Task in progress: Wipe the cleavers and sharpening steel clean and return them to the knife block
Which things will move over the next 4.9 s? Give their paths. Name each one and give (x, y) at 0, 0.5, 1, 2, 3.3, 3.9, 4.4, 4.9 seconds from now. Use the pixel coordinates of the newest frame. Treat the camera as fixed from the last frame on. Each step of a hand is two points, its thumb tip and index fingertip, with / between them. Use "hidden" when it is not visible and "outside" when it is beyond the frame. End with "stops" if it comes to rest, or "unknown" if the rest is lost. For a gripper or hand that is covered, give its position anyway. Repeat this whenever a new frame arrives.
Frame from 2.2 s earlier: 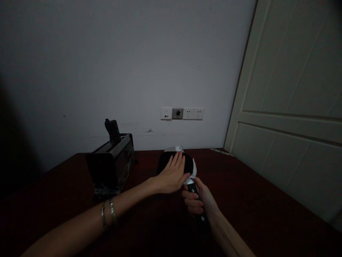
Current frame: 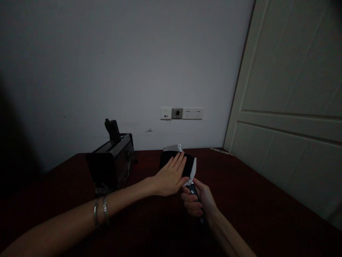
black and white wiping cloth: (178, 163) (172, 150) (178, 164) (175, 154) (180, 161) (175, 150) (177, 158) (177, 154)
left hand: (189, 177)/(187, 158) (180, 159)/(176, 144) (193, 183)/(193, 162) (183, 168)/(180, 150) (187, 177)/(187, 158) (182, 159)/(179, 144) (189, 173)/(189, 153) (184, 169)/(182, 151)

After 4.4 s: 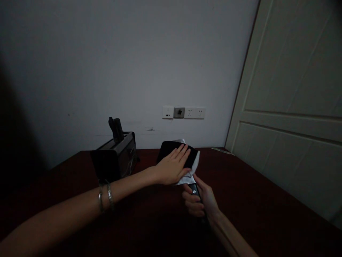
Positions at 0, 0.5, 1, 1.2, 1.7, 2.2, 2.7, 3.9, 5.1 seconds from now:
steel cleaver with black handle: (186, 178) (186, 174) (181, 174) (181, 174) (186, 180) (182, 179) (187, 180) (179, 174) (180, 178)
black and white wiping cloth: (179, 156) (179, 152) (174, 145) (175, 146) (177, 162) (178, 154) (179, 161) (170, 141) (175, 152)
left hand: (190, 170)/(190, 151) (185, 167)/(184, 149) (177, 155)/(176, 140) (178, 158)/(178, 142) (184, 185)/(191, 164) (188, 168)/(187, 149) (192, 182)/(193, 159) (173, 143)/(174, 143) (182, 168)/(183, 149)

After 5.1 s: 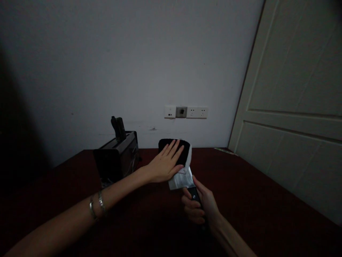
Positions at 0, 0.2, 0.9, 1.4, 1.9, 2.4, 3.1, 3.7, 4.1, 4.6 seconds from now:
steel cleaver with black handle: (182, 178) (187, 177) (187, 178) (185, 175) (184, 173) (183, 177) (184, 166) (179, 179) stops
black and white wiping cloth: (176, 152) (181, 165) (180, 164) (182, 167) (167, 157) (179, 155) (184, 175) (178, 150) (179, 149) (176, 139)
left hand: (184, 168)/(185, 148) (186, 182)/(192, 160) (185, 186)/(192, 165) (189, 176)/(176, 152) (167, 155)/(169, 151) (180, 163)/(190, 149) (188, 202)/(195, 181) (183, 165)/(185, 153) (182, 147)/(182, 148) (178, 138)/(180, 134)
right hand: (192, 178)/(193, 196) (193, 178)/(193, 195) (193, 179)/(193, 197) (193, 177)/(193, 195) (194, 176)/(195, 193) (193, 177)/(193, 194) (195, 179)/(197, 195) (190, 179)/(190, 196) (189, 179)/(190, 198) (189, 180)/(187, 201)

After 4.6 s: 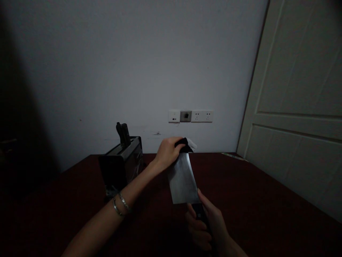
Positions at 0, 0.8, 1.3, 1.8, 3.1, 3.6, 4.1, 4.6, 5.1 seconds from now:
steel cleaver with black handle: (185, 188) (186, 188) (188, 186) (192, 183) (190, 180) (189, 181) (191, 177) (190, 176) (188, 175)
black and white wiping cloth: (182, 146) (179, 151) (177, 150) (173, 160) (163, 214) (161, 227) (154, 227) stops
left hand: (184, 144)/(186, 140) (185, 158)/(189, 149) (180, 153)/(184, 145) (179, 170)/(185, 160) (162, 218)/(169, 205) (171, 216)/(173, 212) (184, 202)/(191, 222) (175, 196)/(186, 209) (177, 196)/(187, 204)
right hand: (197, 191)/(196, 215) (198, 191)/(198, 215) (200, 189)/(198, 211) (203, 187)/(203, 208) (201, 182)/(201, 204) (199, 183)/(198, 203) (197, 178)/(195, 195) (193, 177)/(190, 191) (191, 173)/(188, 191)

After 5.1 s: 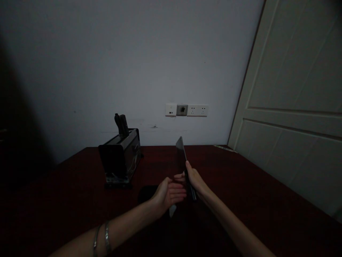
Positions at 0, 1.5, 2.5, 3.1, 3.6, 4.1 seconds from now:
steel cleaver with black handle: (183, 162) (180, 163) (178, 161) stops
black and white wiping cloth: (154, 198) (154, 198) (154, 198) (154, 198) (154, 199) (152, 187)
left hand: (173, 180)/(182, 186) (178, 171)/(189, 183) (172, 163)/(182, 174) (169, 161)/(174, 174) (168, 163)/(170, 177) (167, 165)/(171, 178)
right hand: (186, 161)/(183, 176) (180, 164)/(177, 179) (188, 178)/(180, 193) (177, 207)/(169, 193) (160, 223)/(153, 207) (168, 202)/(160, 199)

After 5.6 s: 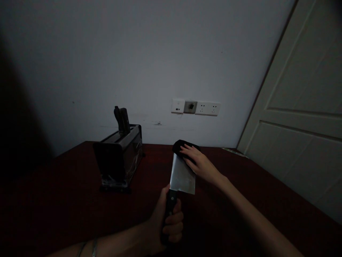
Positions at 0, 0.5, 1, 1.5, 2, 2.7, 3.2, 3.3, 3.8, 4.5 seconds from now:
steel cleaver with black handle: (182, 181) (179, 170) (182, 187) (182, 188) (183, 171) (180, 176) (180, 187) stops
black and white wiping cloth: (185, 150) (176, 180) (183, 157) (182, 160) (181, 183) (185, 190) (189, 165) (186, 179) (185, 160) (181, 154)
right hand: (186, 160)/(179, 152) (180, 194)/(170, 186) (182, 166)/(175, 161) (181, 170)/(175, 164) (183, 198)/(173, 190) (187, 203)/(179, 197) (189, 172)/(183, 168) (187, 190)/(180, 184) (185, 164)/(179, 161) (179, 160)/(173, 156)

